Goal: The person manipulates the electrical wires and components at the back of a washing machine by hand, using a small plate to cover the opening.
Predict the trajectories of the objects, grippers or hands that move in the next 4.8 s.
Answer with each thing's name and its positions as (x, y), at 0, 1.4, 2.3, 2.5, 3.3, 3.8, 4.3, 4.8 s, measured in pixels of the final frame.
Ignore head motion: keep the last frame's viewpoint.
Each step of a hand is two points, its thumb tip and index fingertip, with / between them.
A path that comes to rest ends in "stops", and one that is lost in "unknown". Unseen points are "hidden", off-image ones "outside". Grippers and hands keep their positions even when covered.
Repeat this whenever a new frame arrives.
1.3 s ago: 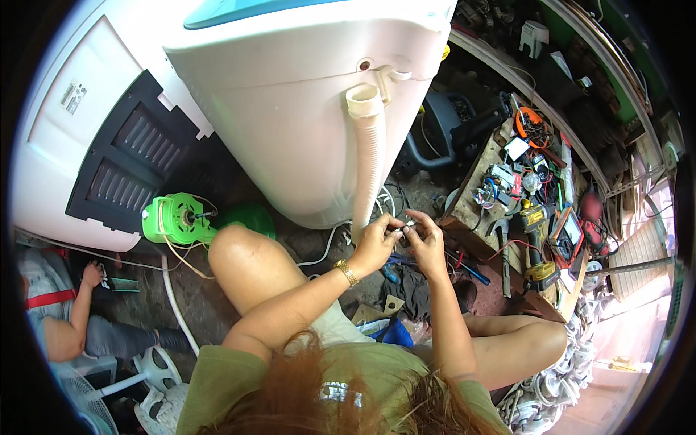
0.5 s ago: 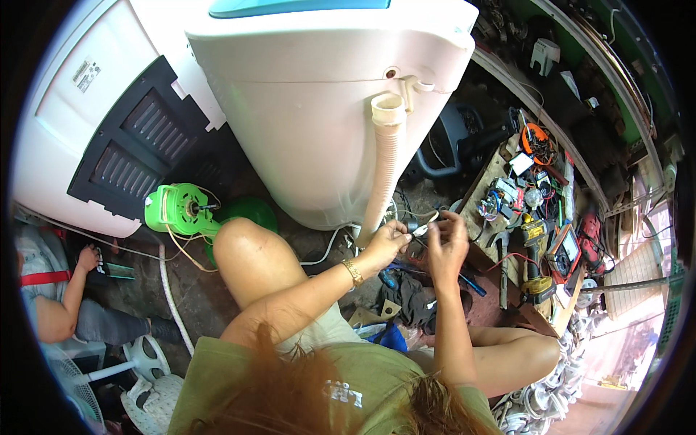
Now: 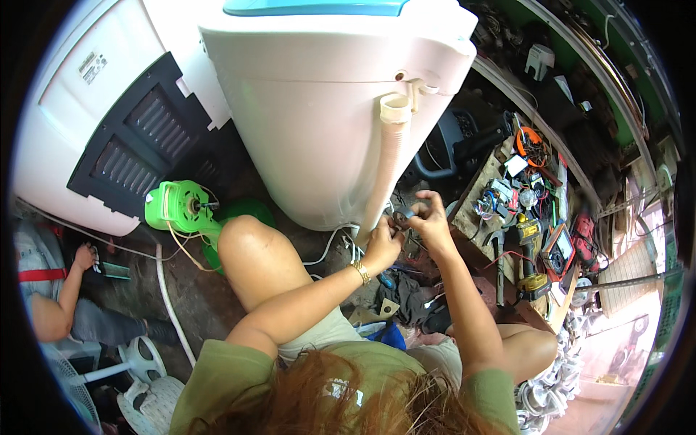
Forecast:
white power cord: (394, 221) (431, 244) (406, 228) (427, 230) (427, 243) (419, 247) (405, 232) (424, 243)
black electrical tape roll: (401, 219) hidden (415, 224) (425, 239) (428, 255) (423, 248) (417, 240) (425, 255)
left hand: (402, 236)/(397, 228) (424, 250)/(429, 244) (417, 240)/(419, 234) (419, 241)/(426, 236) (423, 245)/(427, 246) (418, 251)/(418, 255) (410, 247)/(417, 239) (418, 240)/(427, 249)
right hand: (409, 218)/(416, 199) (427, 250)/(427, 248) (422, 236)/(427, 230) (434, 244)/(443, 249) (427, 255)/(425, 256) (419, 246)/(429, 235) (418, 244)/(429, 219) (426, 257)/(428, 256)

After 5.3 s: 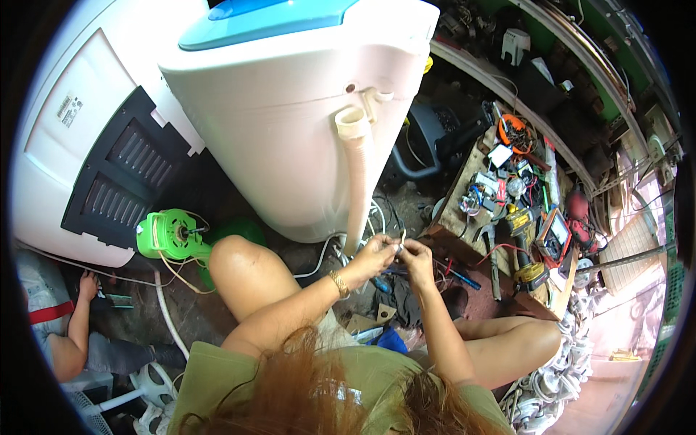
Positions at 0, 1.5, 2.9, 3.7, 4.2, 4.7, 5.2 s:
white power cord: (401, 240) (399, 249) (398, 251) (400, 258) (398, 261) (397, 261) (402, 254)
black electrical tape roll: (400, 252) (402, 256) (386, 238) (402, 265) (393, 274) (383, 259) (405, 261)
left hand: (398, 245)/(398, 247) (397, 246)/(400, 249) (393, 251)/(388, 242) (396, 263)/(401, 262) (394, 264)/(399, 259) (394, 267)/(395, 265) (400, 263)/(405, 255)
right hand: (397, 249)/(398, 244) (407, 261)/(409, 258) (408, 248)/(413, 241) (406, 262)/(409, 256) (398, 267)/(400, 262) (400, 262)/(409, 250) (417, 256)/(418, 247)

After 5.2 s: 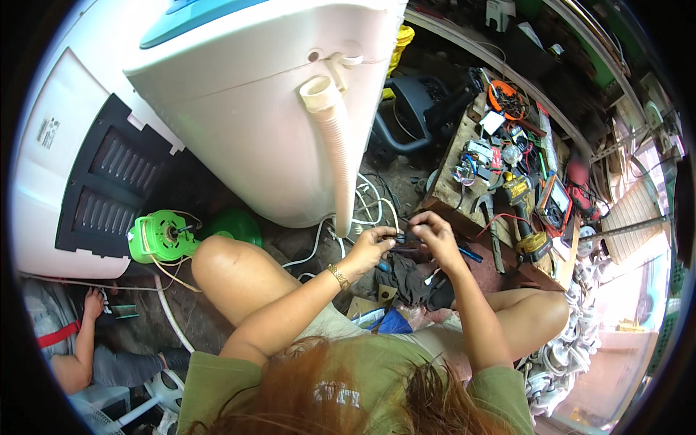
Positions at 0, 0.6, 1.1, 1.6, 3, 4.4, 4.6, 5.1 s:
white power cord: (397, 232) (392, 244) (384, 248) (381, 242) (382, 250) (389, 240) (394, 242) (383, 243)
black electrical tape roll: (400, 238) (385, 240) (374, 241) (367, 233) (378, 247) (384, 256) (387, 256) (367, 242)
left hand: (395, 241)/(401, 232) (389, 248)/(395, 244) (384, 250)/(384, 258) (385, 245)/(386, 245) (381, 255)/(377, 251) (386, 243)/(391, 238) (387, 251)/(395, 242) (382, 251)/(385, 247)
right hand: (413, 232)/(413, 222) (391, 250)/(391, 248) (382, 252)/(392, 231) (386, 251)/(398, 222) (381, 256)/(389, 241) (390, 250)/(391, 252) (390, 249)/(390, 247) (389, 244)/(396, 233)

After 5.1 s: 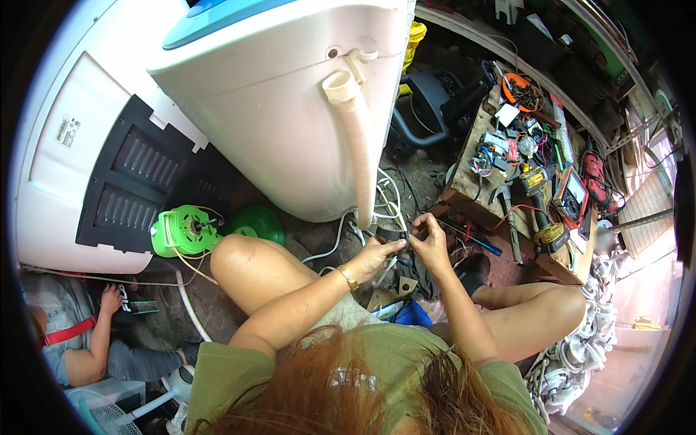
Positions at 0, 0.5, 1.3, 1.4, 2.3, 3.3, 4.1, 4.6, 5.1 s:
white power cord: (403, 235) (393, 225) (406, 231) (406, 227) (404, 234) (412, 230) (396, 218) (397, 206) (404, 218)
black electrical tape roll: (388, 234) (404, 226) (413, 250) (413, 247) (392, 234) (426, 239) (399, 247) (531, 172) hidden
left hand: (403, 242)/(406, 239) (406, 237)/(410, 229) (408, 228)/(414, 236) (408, 227)/(414, 235) (404, 237)/(414, 249) (413, 234)/(417, 237) (395, 217)/(393, 234) (396, 201)/(405, 219) (405, 218)/(414, 215)
right hand: (409, 236)/(416, 225) (404, 237)/(409, 216) (414, 249)/(413, 253) (414, 248)/(413, 253) (403, 240)/(413, 219) (421, 247)/(433, 241) (390, 252)/(399, 249) (526, 178)/(535, 162) (418, 222)/(411, 228)

